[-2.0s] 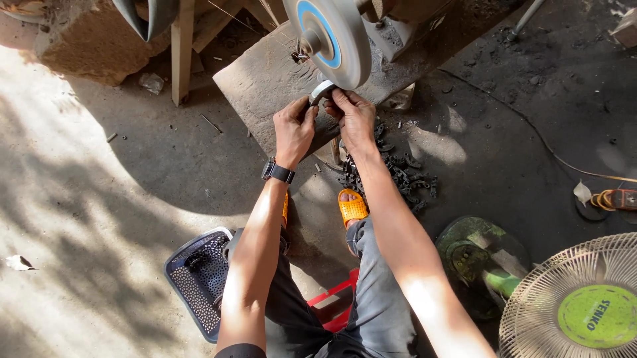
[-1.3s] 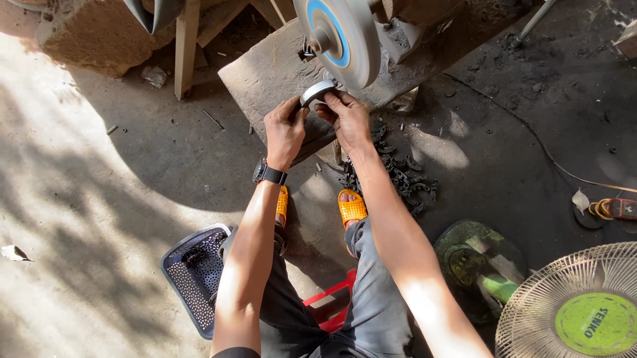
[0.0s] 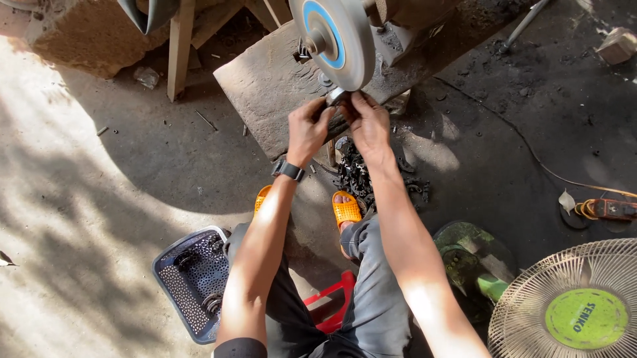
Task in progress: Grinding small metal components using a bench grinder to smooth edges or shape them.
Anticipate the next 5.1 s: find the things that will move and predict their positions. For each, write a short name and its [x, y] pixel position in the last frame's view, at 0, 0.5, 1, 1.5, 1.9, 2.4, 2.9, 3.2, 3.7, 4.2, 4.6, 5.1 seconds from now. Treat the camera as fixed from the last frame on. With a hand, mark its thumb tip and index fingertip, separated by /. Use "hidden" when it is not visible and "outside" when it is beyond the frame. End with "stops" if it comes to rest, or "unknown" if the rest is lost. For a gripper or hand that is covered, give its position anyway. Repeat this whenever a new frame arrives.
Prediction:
curved metal brake shoe: [334, 96] [340, 95] [351, 95] [338, 97] [349, 96] [347, 94] [326, 98] [341, 95] [330, 99] [355, 95] [342, 97] [332, 101]
left hand: [331, 108]/[331, 103] [338, 106]/[335, 99] [352, 97]/[352, 94] [334, 111]/[330, 102] [347, 98]/[346, 94] [344, 98]/[344, 96] [319, 114]/[316, 107] [339, 103]/[339, 97] [328, 118]/[328, 108] [343, 96]/[347, 103] [339, 104]/[343, 112] [333, 120]/[337, 120]
right hand: [356, 93]/[355, 91] [358, 87]/[356, 87] [372, 81]/[369, 82] [354, 92]/[352, 91] [369, 84]/[367, 86] [365, 83]/[364, 83] [339, 95]/[338, 94] [361, 87]/[360, 88] [340, 92]/[341, 91] [366, 98]/[364, 100] [358, 93]/[356, 93] [341, 94]/[340, 94]

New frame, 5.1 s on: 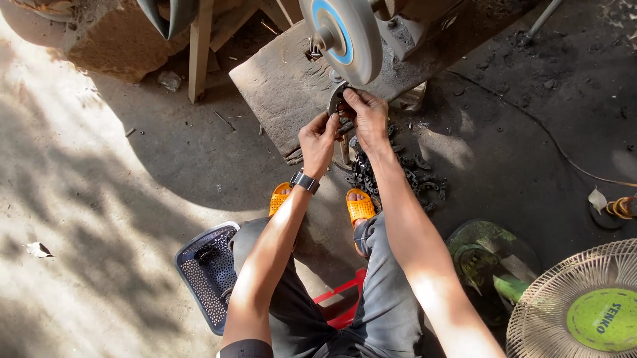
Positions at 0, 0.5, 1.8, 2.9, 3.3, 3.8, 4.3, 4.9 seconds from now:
curved metal brake shoe: [336, 96] [350, 88] [275, 159] [227, 245] [227, 244] hidden hidden hidden
left hand: [337, 114]/[341, 115] [334, 99]/[335, 87] [275, 178]/[276, 164] [232, 238]/[231, 240] [234, 239]/[235, 242] [244, 232]/[242, 235] [280, 203]/[276, 202] [266, 189]/[264, 188]
right hand: [345, 89]/[344, 89] [365, 91]/[364, 89] [306, 150]/[304, 149] [321, 178]/[325, 175] [323, 177]/[328, 175] [387, 158]/[387, 153] [418, 225]/[426, 225] [424, 222]/[430, 227]

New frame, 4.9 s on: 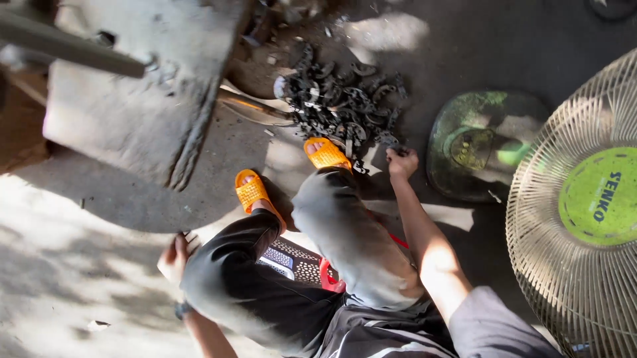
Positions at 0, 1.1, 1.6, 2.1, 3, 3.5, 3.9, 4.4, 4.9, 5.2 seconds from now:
curved metal brake shoe: [396, 149] [127, 114] [114, 115] [111, 118] [117, 112] [105, 123] [119, 114] [103, 128] [99, 126] [113, 120]
left hand: [185, 235]/[185, 233] [105, 142]/[108, 140] [101, 128]/[107, 125] [97, 134]/[98, 130] [97, 126]/[105, 121] [102, 143]/[110, 139] [103, 130]/[109, 126] [108, 147]/[113, 145] [98, 149]/[107, 145] [100, 134]/[106, 133]
right hand: [391, 150]/[400, 151] [150, 95]/[154, 90] [126, 98]/[135, 94] [124, 101]/[129, 98] [131, 94]/[137, 89] [117, 109]/[119, 104] [134, 95]/[136, 91] [109, 111]/[110, 108] [112, 113]/[112, 107] [125, 97]/[127, 92]

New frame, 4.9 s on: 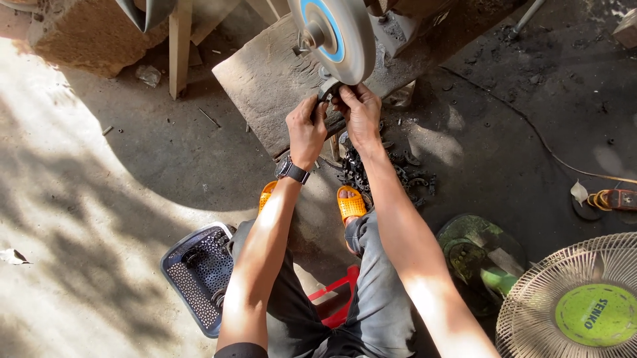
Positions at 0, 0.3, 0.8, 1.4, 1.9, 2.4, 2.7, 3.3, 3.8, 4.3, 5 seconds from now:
curved metal brake shoe: [328, 88] [337, 90] [323, 90] [323, 89] [324, 88] [320, 89] [327, 89] [323, 90] [326, 90] [335, 89] [341, 90]
left hand: [322, 100]/[325, 102] [332, 93]/[333, 95] [316, 107]/[316, 112] [319, 106]/[322, 114] [321, 103]/[321, 112] [313, 110]/[313, 117] [323, 108]/[324, 113] [317, 108]/[319, 113] [323, 105]/[322, 109] [330, 98]/[330, 99] [333, 93]/[336, 92]
right hand: [341, 86]/[340, 83] [352, 82]/[351, 80] [333, 90]/[333, 90] [333, 86]/[333, 84] [336, 85]/[334, 84] [326, 89]/[325, 88] [335, 88]/[334, 87] [332, 89]/[330, 88] [338, 91]/[338, 84] [349, 86]/[346, 83] [353, 87]/[352, 86]

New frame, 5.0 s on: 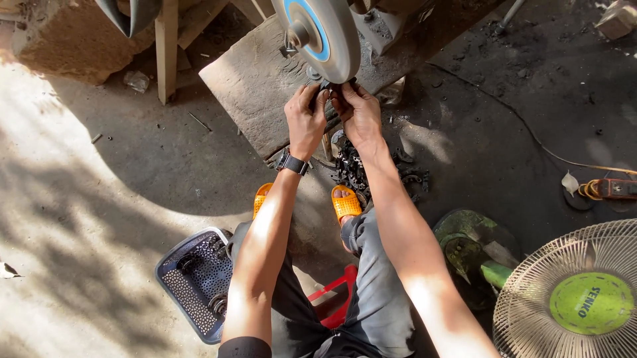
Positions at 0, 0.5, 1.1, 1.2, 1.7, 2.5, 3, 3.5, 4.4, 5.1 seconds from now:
curved metal brake shoe: [331, 87] [332, 84] [332, 84] [322, 85] [321, 86] [316, 84] [317, 85] [325, 89] [313, 89] [315, 86]
left hand: [323, 89]/[326, 88] [326, 85]/[327, 85] [325, 88]/[326, 89] [319, 96]/[319, 97] [317, 93]/[318, 93] [309, 98]/[310, 99] [309, 97]/[312, 99] [320, 98]/[319, 106] [305, 110]/[307, 117] [312, 101]/[313, 106]
right hand: [343, 83]/[343, 82] [346, 82]/[344, 81] [345, 80]/[343, 78] [336, 82]/[335, 79] [335, 84]/[335, 81] [327, 85]/[327, 82] [331, 85]/[329, 83] [340, 83]/[340, 78] [320, 88]/[318, 87] [329, 81]/[326, 80]

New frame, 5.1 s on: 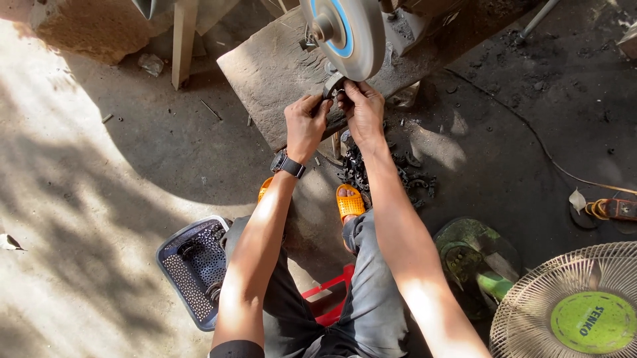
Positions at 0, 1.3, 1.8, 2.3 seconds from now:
curved metal brake shoe: [333, 84] [354, 85] [347, 84] [346, 83]
left hand: [329, 98]/[330, 103] [342, 89]/[344, 93] [336, 85]/[340, 86] [339, 88]/[340, 87]
right hand: [347, 80]/[344, 79] [366, 85]/[365, 85] [363, 80]/[360, 80] [364, 81]/[362, 82]

